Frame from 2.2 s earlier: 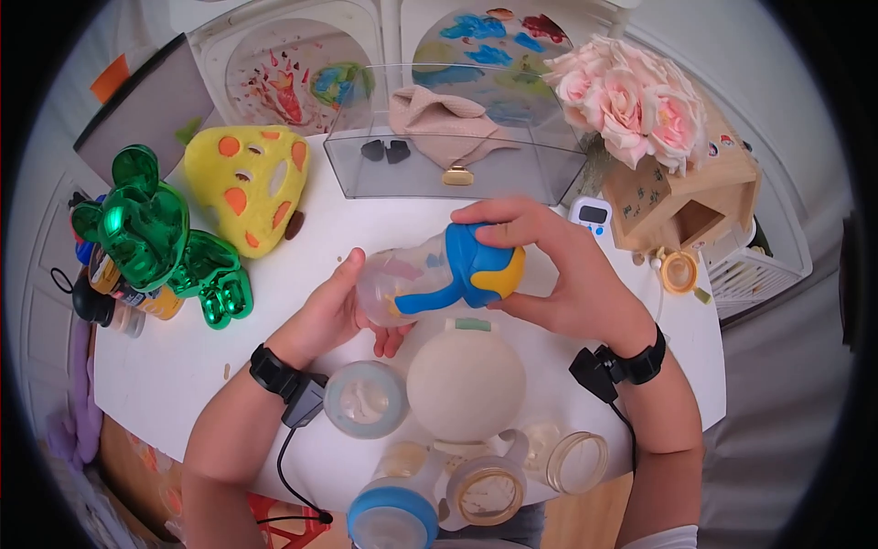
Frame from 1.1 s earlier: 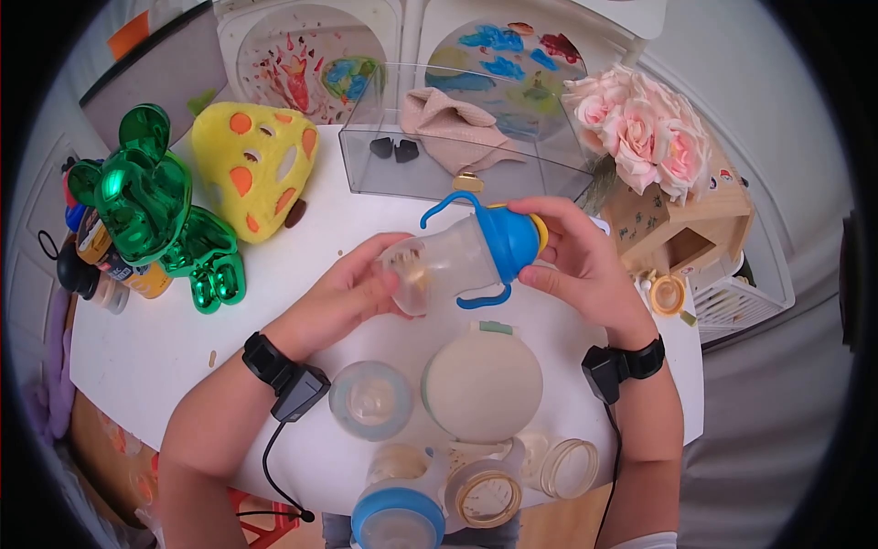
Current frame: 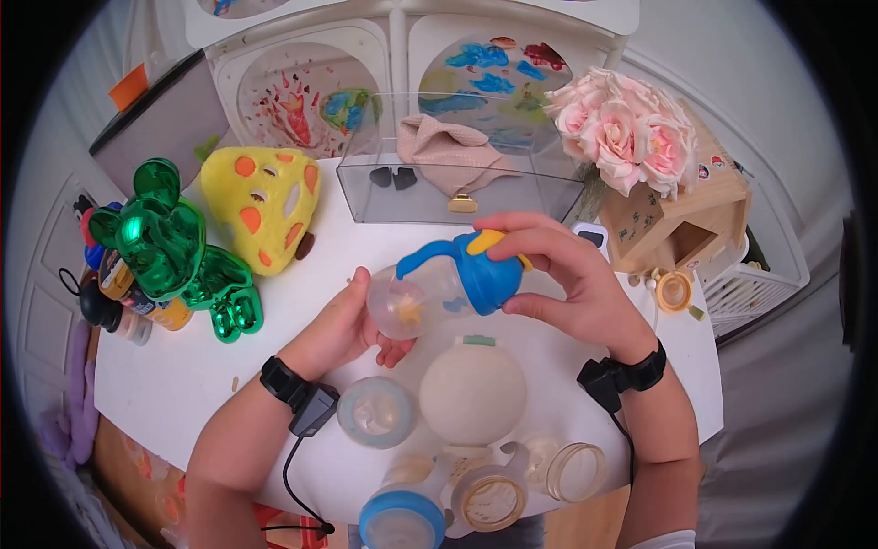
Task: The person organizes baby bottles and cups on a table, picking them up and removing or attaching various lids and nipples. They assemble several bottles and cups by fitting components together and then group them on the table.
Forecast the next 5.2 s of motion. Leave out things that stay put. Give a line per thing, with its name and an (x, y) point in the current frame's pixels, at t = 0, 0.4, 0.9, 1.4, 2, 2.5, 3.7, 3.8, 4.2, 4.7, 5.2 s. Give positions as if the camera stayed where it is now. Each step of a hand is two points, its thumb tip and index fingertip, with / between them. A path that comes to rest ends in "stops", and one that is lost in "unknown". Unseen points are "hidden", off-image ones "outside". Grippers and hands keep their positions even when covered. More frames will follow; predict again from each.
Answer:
clear sippy cup with blue and yellow lid: (447, 283) (463, 289) (452, 268) (465, 289) (468, 290) (468, 292) (526, 285) (559, 289) (575, 363) (552, 378) (551, 380)
left hand: (355, 260)/(419, 296) (389, 288)/(425, 282) (391, 290)/(420, 275) (408, 327)/(428, 293) (414, 324)/(429, 285) (398, 300)/(427, 279) (410, 308)/(434, 280) (409, 305)/(436, 290) (419, 325)/(429, 305) (416, 331)/(422, 309) (414, 328)/(419, 313)
right hand: (510, 308)/(494, 261) (521, 250)/(506, 244) (526, 287)/(499, 220) (512, 307)/(492, 240) (516, 317)/(493, 247) (505, 340)/(492, 245) (553, 318)/(541, 241) (578, 321)/(568, 243) (584, 398)/(569, 329) (560, 417)/(545, 345) (552, 429)/(557, 338)

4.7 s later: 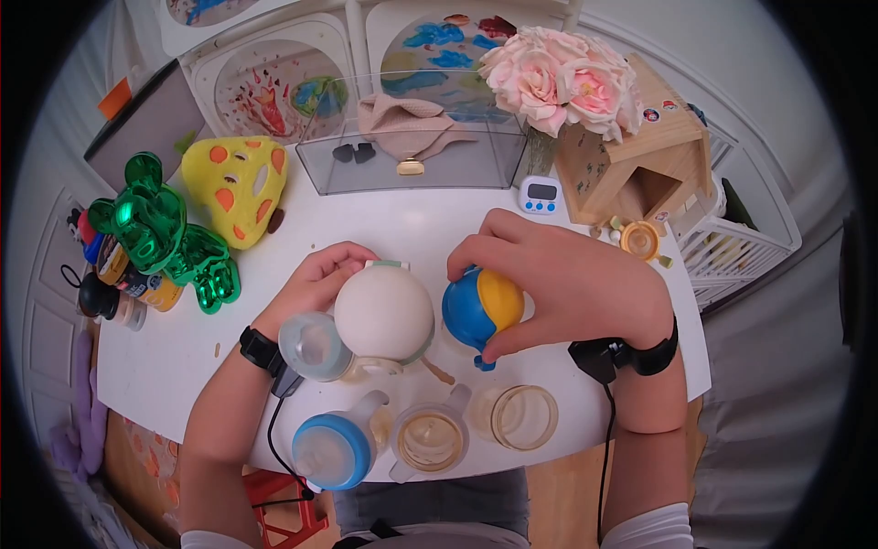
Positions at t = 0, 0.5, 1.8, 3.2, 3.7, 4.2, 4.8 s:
clear amber-tinted baby bottle body: (514, 414) (514, 414) (514, 414) (514, 414) (514, 414) (514, 414) (531, 405)
left hand: (367, 283)/(374, 264) (366, 281)/(372, 269) (362, 268)/(375, 272) stops
right hand: (495, 353)/(469, 277) (486, 365)/(486, 273) (497, 393)/(489, 320) (461, 436)/(444, 433) (508, 417)/(499, 359) (562, 461)/(571, 373) (529, 444)/(570, 348)

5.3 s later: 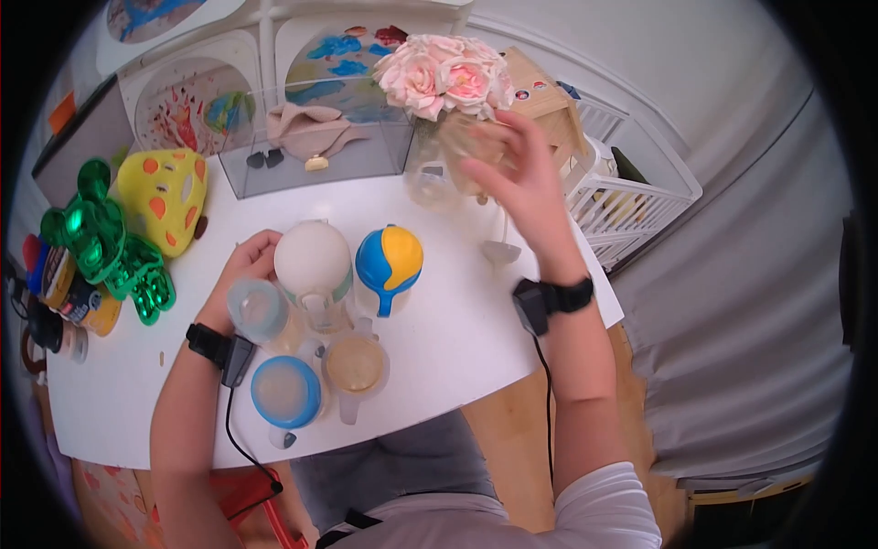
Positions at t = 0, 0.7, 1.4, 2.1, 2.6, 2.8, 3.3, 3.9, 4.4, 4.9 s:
clear amber-tinted baby bottle body: (456, 159) (292, 200) (283, 213) (285, 214) (291, 215) (290, 218) (291, 214) (289, 215) stops
yellow straw lid with green handles: (525, 200) (525, 200) (525, 200) (558, 183) (562, 142) (493, 101) (302, 85) (287, 73) (286, 74) (282, 81)
left hand: (283, 246)/(291, 248) (283, 247)/(274, 199) (277, 249)/(272, 211) (276, 246)/(273, 208) (277, 243)/(276, 202) (280, 247)/(277, 202) (282, 249)/(277, 207) stops
right hand: (463, 169)/(493, 118) (308, 204)/(313, 163) (548, 230)/(544, 184) (578, 171)/(574, 169) (576, 118)/(565, 112) (489, 86)/(489, 69) (277, 105)/(282, 69) (264, 107)/(277, 64) (261, 108)/(269, 63) (261, 112)/(264, 69)

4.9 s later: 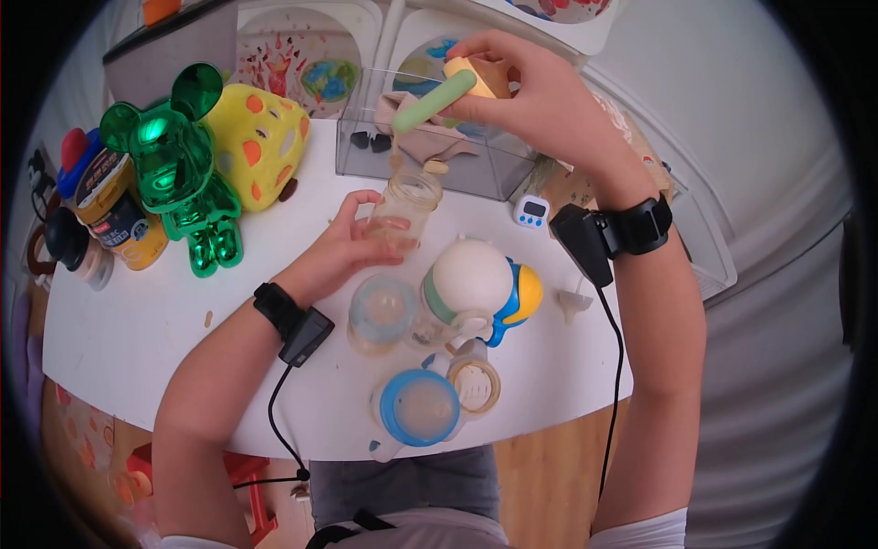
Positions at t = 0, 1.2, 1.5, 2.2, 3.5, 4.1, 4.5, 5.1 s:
clear amber-tinted baby bottle body: (405, 213) (406, 206) (415, 212) (423, 222) (413, 222) (416, 222) (415, 221) (408, 221)
yellow straw lid with green handles: (475, 82) (462, 155) (464, 178) (475, 195) (461, 199) (466, 200) (459, 203) (455, 195)
left hand: (392, 247)/(386, 199) (393, 242)/(392, 194) (398, 241)/(400, 198) (406, 229)/(408, 210) (398, 229)/(398, 202) (403, 232)/(400, 205) (405, 229)/(401, 204) (395, 222)/(397, 202)
right hand: (453, 106)/(457, 60) (456, 190)/(440, 132) (474, 218)/(445, 151) (488, 227)/(467, 162) (478, 211)/(469, 147) (485, 206)/(488, 138) (496, 190)/(496, 142) (484, 194)/(493, 142)

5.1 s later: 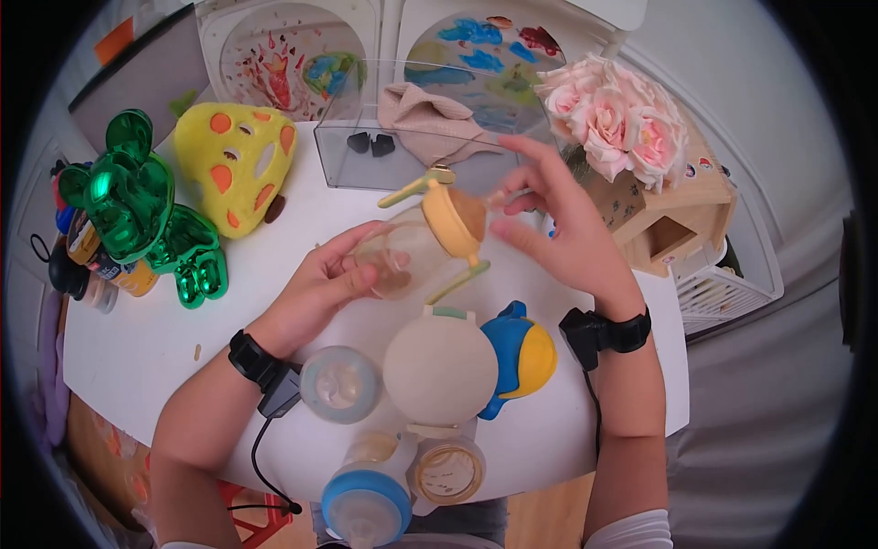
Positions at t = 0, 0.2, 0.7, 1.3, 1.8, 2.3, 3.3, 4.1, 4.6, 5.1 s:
clear amber-tinted baby bottle body: (397, 254) (395, 248) (404, 262) (405, 267) (404, 261) (400, 258) (479, 254) (475, 260) (459, 263) (438, 285)
yellow straw lid with green handles: (454, 220) (455, 217) (468, 240) (467, 246) (467, 241) (463, 233) (502, 225) (497, 227) (472, 225) (446, 244)
left hand: (371, 263)/(389, 225) (368, 256)/(388, 224) (377, 269)/(398, 232) (379, 280)/(399, 239) (381, 274)/(397, 242) (373, 263)/(393, 234) (378, 261)/(402, 259) (382, 265)/(400, 268) (384, 274)/(400, 271) (387, 299)/(399, 267)
right hand: (491, 221)/(506, 146) (490, 271)/(483, 149) (493, 297)/(471, 164) (476, 298)/(478, 162) (463, 295)/(477, 174) (466, 287)/(479, 162) (508, 281)/(504, 151) (504, 283)/(498, 154) (490, 264)/(507, 156) (501, 245)/(486, 207)

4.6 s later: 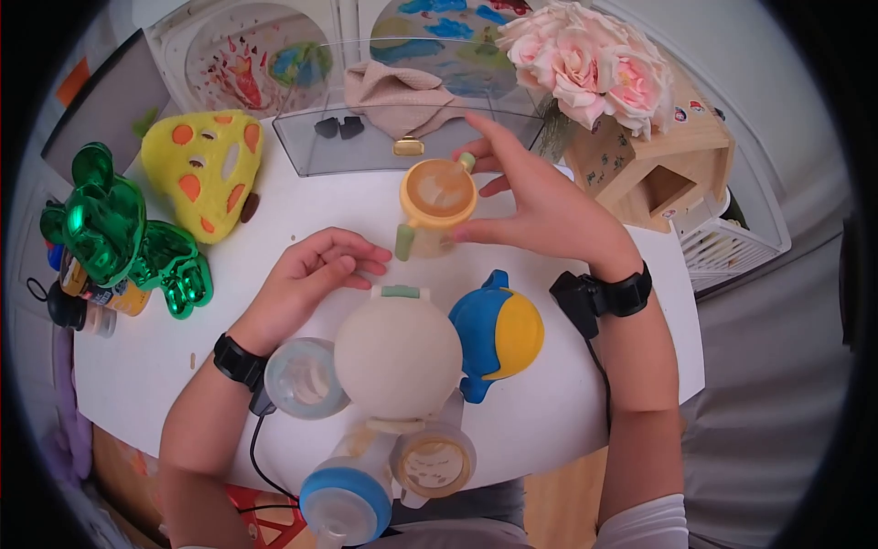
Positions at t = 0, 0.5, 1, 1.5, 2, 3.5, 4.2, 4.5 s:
clear amber-tinted baby bottle body: (429, 236) (411, 263) (404, 265) (390, 271) (386, 283) (394, 284) (401, 275) (412, 253)
yellow straw lid with green handles: (439, 194) (415, 218) (408, 221) (392, 231) (393, 242) (398, 248) (404, 245) (413, 211)
left hand: (353, 257)/(372, 252) (361, 283)/(371, 248) (346, 250)/(364, 245) (323, 232)/(354, 246) (332, 244)/(349, 256) (338, 253)/(358, 253) (314, 233)/(361, 248) (302, 216)/(355, 243)
right hand: (464, 234)/(468, 116) (473, 212)/(453, 173) (466, 219)/(450, 206) (447, 209)/(431, 211) (443, 232)/(427, 223) (459, 243)/(435, 218) (465, 240)/(459, 219) (474, 225)/(472, 206)

